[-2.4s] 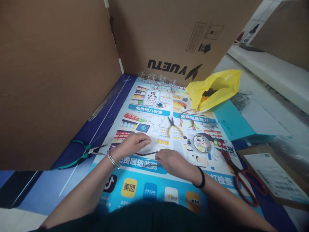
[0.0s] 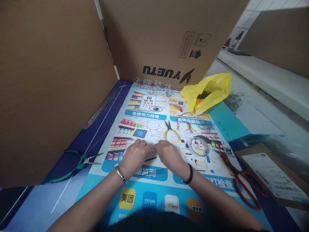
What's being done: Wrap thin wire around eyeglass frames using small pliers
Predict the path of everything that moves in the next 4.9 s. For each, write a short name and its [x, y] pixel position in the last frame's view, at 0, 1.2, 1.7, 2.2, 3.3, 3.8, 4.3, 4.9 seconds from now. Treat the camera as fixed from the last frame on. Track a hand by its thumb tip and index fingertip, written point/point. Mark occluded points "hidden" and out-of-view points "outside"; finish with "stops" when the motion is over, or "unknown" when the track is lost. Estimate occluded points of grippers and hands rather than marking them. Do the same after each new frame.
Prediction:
thin silver looped wire piece: [152, 146] [152, 145] [152, 144] [152, 144] [135, 129] [134, 129] [141, 136] [155, 153]
left hand: [144, 149]/[147, 152] [150, 145]/[150, 146] [151, 145]/[150, 146] [151, 144]/[151, 145] [132, 132]/[132, 132] [132, 132]/[133, 132] [139, 136]/[141, 138] [151, 157]/[152, 160]
right hand: [159, 148]/[157, 153] [154, 144]/[154, 146] [154, 145]/[154, 144] [155, 144]/[155, 144] [155, 173]/[154, 166] [158, 171]/[157, 172] [158, 162]/[155, 166] [162, 155]/[158, 156]

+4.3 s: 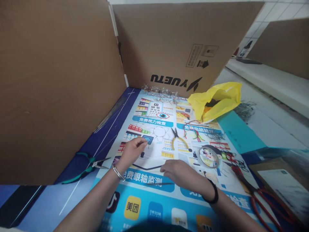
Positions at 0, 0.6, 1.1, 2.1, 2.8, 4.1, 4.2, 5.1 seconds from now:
thin silver looped wire piece: [148, 142] [162, 160] [162, 157] [160, 155] [160, 154] [162, 159] [163, 159] [163, 163]
left hand: [145, 143]/[147, 144] [157, 164]/[158, 168] [156, 164]/[158, 166] [157, 155]/[157, 156] [158, 153]/[158, 155] [158, 160]/[162, 162] [159, 161]/[163, 164] [157, 166]/[159, 169]
right hand: [164, 170]/[162, 174] [168, 163]/[164, 164] [168, 164]/[165, 165] [161, 157]/[161, 156] [161, 154]/[162, 154] [170, 186]/[170, 190] [170, 186]/[171, 192] [169, 165]/[167, 169]

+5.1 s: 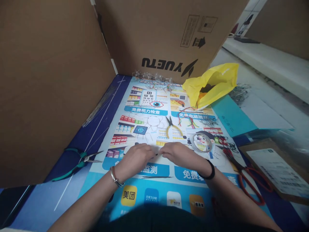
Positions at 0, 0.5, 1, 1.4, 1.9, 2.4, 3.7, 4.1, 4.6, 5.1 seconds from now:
thin silver looped wire piece: [158, 152] [157, 149] [155, 148] [155, 145] [154, 145] [154, 144] [153, 146] [157, 153] [158, 150] [157, 150]
left hand: [152, 156]/[154, 159] [152, 157]/[152, 159] [150, 155]/[152, 157] [147, 147]/[153, 149] [152, 145]/[151, 147] [154, 145]/[153, 147] [150, 147]/[154, 149] [153, 157]/[154, 160] [154, 155]/[153, 158] [153, 158]/[154, 160]
right hand: [164, 154]/[162, 158] [162, 154]/[161, 158] [159, 154]/[158, 155] [159, 149]/[157, 152] [156, 146]/[156, 147] [156, 144]/[157, 145] [161, 158]/[161, 162] [162, 157]/[160, 160] [166, 154]/[164, 158] [162, 154]/[161, 156]

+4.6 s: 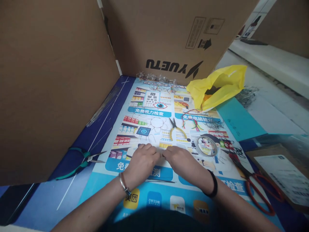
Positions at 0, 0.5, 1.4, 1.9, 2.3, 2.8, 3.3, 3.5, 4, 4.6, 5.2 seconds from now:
thin silver looped wire piece: [162, 153] [161, 152] [160, 150] [159, 147] [159, 146] [159, 147] [157, 143] [144, 134] [139, 128] [160, 157] [160, 154]
left hand: [157, 157]/[156, 161] [156, 160]/[157, 162] [154, 156]/[158, 157] [154, 149]/[157, 151] [157, 148]/[157, 147] [159, 148]/[157, 147] [153, 144]/[152, 144] [142, 135]/[141, 134] [137, 130]/[137, 129] [158, 158]/[159, 163] [156, 158]/[156, 160]
right hand: [170, 157]/[168, 161] [166, 157]/[165, 159] [168, 154]/[162, 154] [161, 150]/[161, 149] [161, 147]/[161, 147] [161, 145]/[162, 145] [161, 147]/[160, 144] [160, 179]/[161, 170] [163, 178]/[162, 181] [167, 162]/[165, 165] [167, 157]/[165, 161]

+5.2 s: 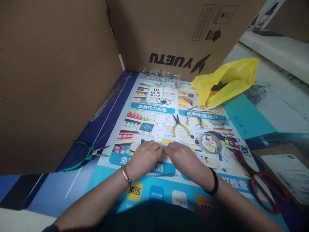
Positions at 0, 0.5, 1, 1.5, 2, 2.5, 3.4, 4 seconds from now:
thin silver looped wire piece: [163, 150] [162, 147] [160, 146] [156, 140] [157, 136] [156, 136] stops
left hand: [159, 153]/[159, 155] [159, 153]/[160, 155] [156, 150]/[159, 152] [150, 144]/[156, 143] [152, 138]/[154, 137] [153, 138]/[154, 138] [153, 139]/[153, 140] [154, 139]/[156, 141]
right hand: [169, 152]/[168, 156] [167, 152]/[167, 154] [165, 150]/[164, 150] [161, 145]/[160, 143] [159, 136]/[158, 137] [157, 134]/[158, 135] [158, 137]/[159, 138] [158, 140]/[157, 141]

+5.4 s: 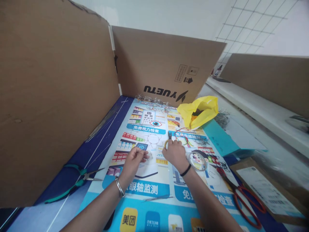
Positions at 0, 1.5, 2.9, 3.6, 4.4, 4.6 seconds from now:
yellow-handled pliers: [170, 140] hidden [161, 153] [161, 153] [162, 155] [165, 156]
thin silver looped wire piece: [149, 156] [149, 158] [149, 149] [149, 149] [151, 147] [153, 147]
left hand: [145, 150]/[143, 155] [145, 152]/[143, 156] [148, 141]/[147, 145] [149, 142]/[147, 146] [150, 142]/[148, 145] [151, 144]/[150, 147]

